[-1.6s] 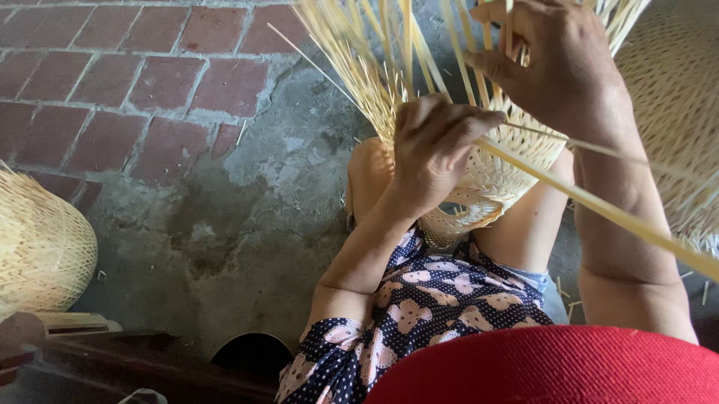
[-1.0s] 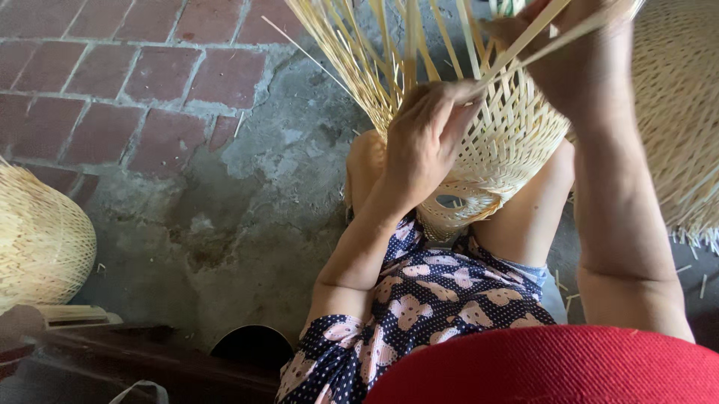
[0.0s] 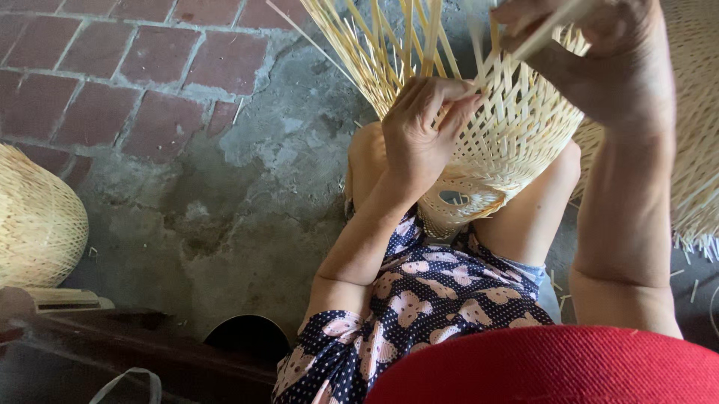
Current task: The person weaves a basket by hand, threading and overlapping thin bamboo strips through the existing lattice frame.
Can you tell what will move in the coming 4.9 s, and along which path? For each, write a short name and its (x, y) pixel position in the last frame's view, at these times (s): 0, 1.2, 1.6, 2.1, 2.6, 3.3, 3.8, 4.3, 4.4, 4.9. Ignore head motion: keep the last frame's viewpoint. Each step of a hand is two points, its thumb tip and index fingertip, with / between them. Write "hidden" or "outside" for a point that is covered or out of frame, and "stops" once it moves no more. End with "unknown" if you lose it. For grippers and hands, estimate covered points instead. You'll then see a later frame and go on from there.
partly woven bamboo basket: (489, 129) (482, 128) (485, 127) (481, 127) (484, 132) (484, 125) (481, 126) (507, 135) (515, 135) (508, 134)
left hand: (479, 96)/(466, 94) (456, 106)/(437, 107) (461, 104)/(450, 82) (463, 104)/(445, 87) (455, 108)/(447, 100) (448, 115)/(440, 100) (406, 94)/(392, 94) (508, 97)/(485, 81) (506, 120)/(487, 88) (485, 104)/(468, 86)
right hand: (518, 49)/(524, 32) (510, 50)/(506, 12) (492, 58)/(487, 40) (518, 62)/(532, 42) (441, 53)/(454, 40) (482, 33)/(493, 30) (530, 16)/(531, 36) (604, 44)/(596, 51) (596, 46)/(587, 54) (594, 25)/(584, 53)

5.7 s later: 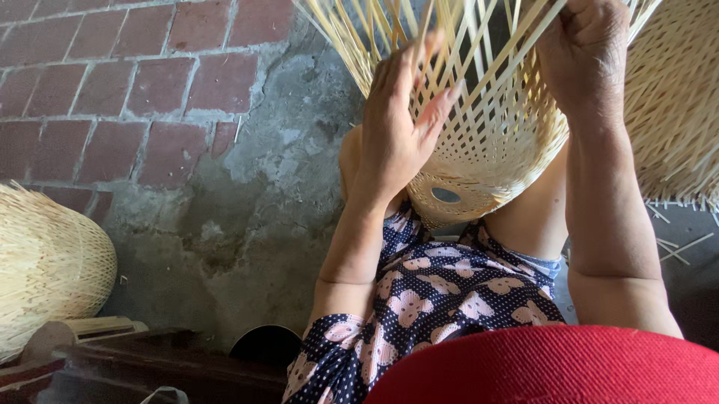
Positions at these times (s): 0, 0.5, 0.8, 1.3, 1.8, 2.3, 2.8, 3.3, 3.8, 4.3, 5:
left hand: (459, 89)/(437, 40) (475, 98)/(457, 71) (480, 107)/(466, 86) (468, 99)/(461, 88) (469, 107)/(458, 96) (463, 105)/(447, 88) (458, 104)/(458, 90) (461, 101)/(461, 89) (456, 99)/(457, 91) (448, 94)/(444, 86) (442, 98)/(431, 80)
right hand: outside/(525, 19) (544, 21)/(528, 17) (523, 44)/(536, 41) (538, 59)/(549, 53) (493, 24)/(512, 22) (485, 52)/(479, 43) (501, 28)/(517, 2) (490, 17)/outside (487, 30)/(481, 25) (477, 58)/(488, 41) (454, 19)/(461, 3)

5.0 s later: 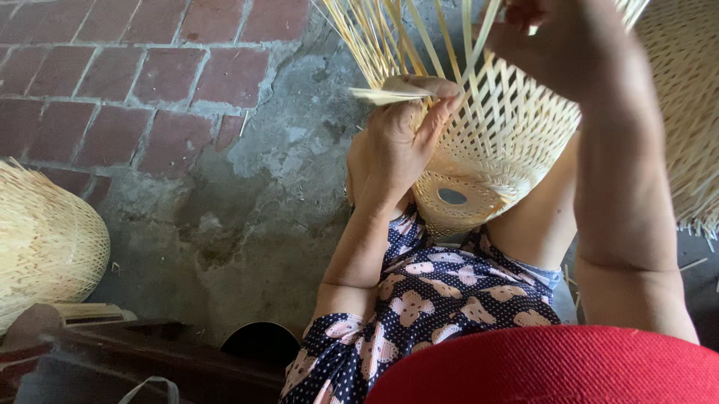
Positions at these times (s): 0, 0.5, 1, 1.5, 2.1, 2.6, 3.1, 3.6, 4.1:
partly woven bamboo basket: (485, 126) (478, 130) (480, 124) (475, 126) (471, 115) (473, 110) (499, 120) (500, 118) (515, 122)
left hand: (460, 103)/(451, 85) (457, 99)/(441, 90) (449, 100)/(447, 84) (451, 98)/(445, 90) (403, 60)/(363, 27) (427, 75)/(424, 75) (501, 103)/(491, 104) (487, 107)/(475, 107) (495, 102)/(487, 93)
right hand: (478, 27)/(486, 12) (491, 89)/(492, 68) (470, 38)/(481, 29) (466, 74)/(471, 52) (480, 29)/(493, 22) (580, 17)/outside (579, 36)/(580, 41) (632, 25)/(628, 17) (634, 32)/(617, 29)

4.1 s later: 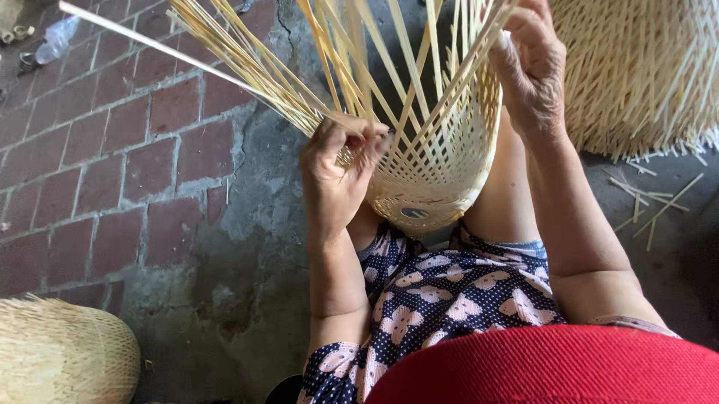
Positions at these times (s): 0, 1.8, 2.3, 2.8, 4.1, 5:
partly woven bamboo basket: (421, 140) (424, 141) (411, 148) (408, 151) (406, 155) (399, 149)
left hand: (392, 132)/(379, 129) (403, 138)/(383, 125) (410, 139)/(388, 120) (419, 138)/(405, 133) (406, 134)/(400, 132) (403, 132)/(393, 126)

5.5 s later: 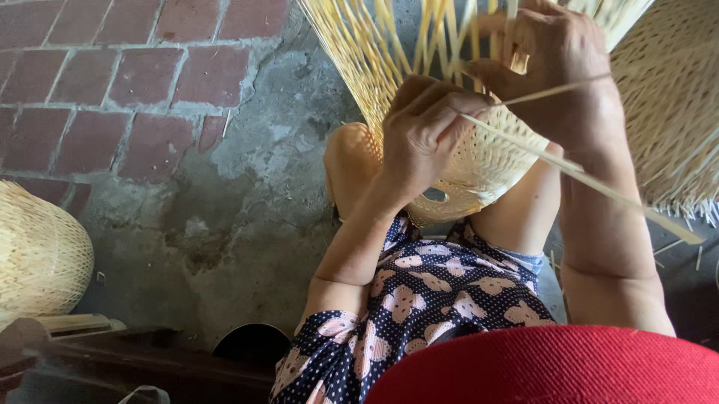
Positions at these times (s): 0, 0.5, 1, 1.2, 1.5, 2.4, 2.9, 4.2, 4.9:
partly woven bamboo basket: (470, 129) (470, 124) (465, 121) (464, 121) (467, 120) (472, 120) (470, 124) (470, 124) (484, 125)
left hand: (483, 109)/(477, 102) (479, 100)/(467, 79) (443, 81)/(431, 69) (464, 95)/(447, 64) (468, 98)/(460, 64) (465, 97)/(465, 83) (472, 100)/(468, 91) (452, 110)/(439, 109) (487, 97)/(464, 74)
right hand: (488, 64)/(496, 42) (518, 43)/(532, 24) (534, 38)/(545, 31) (540, 39)/(546, 34) (535, 34)/(545, 20) (517, 24)/(537, 25) (473, 55)/(488, 41) (553, 25)/(554, 24) (544, 39)/(554, 15)

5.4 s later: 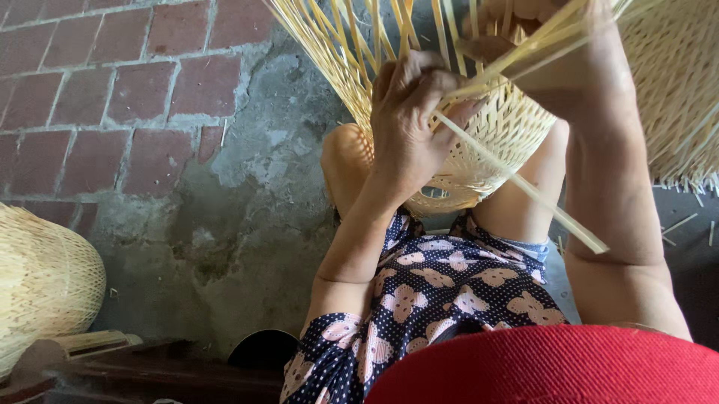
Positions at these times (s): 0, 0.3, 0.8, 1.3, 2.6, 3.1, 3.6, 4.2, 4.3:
partly woven bamboo basket: (466, 123) (461, 123) (458, 122) (456, 126) (456, 122) (450, 114) (446, 117) (452, 120) (449, 122)
left hand: (476, 104)/(461, 91) (469, 93)/(448, 84) (462, 103)/(448, 104) (468, 98)/(461, 95) (438, 93)/(422, 85) (410, 68)/(358, 27) (426, 90)/(395, 81) (439, 101)/(426, 90) (436, 94)/(419, 84)
right hand: (471, 53)/(496, 39) (533, 57)/(540, 54) (498, 30)/(513, 23) (476, 47)/(500, 48) (474, 66)/(474, 36) (479, 8)/(474, 4) (465, 17)/(465, 1) (443, 54)/(452, 39) (470, 54)/(474, 37)

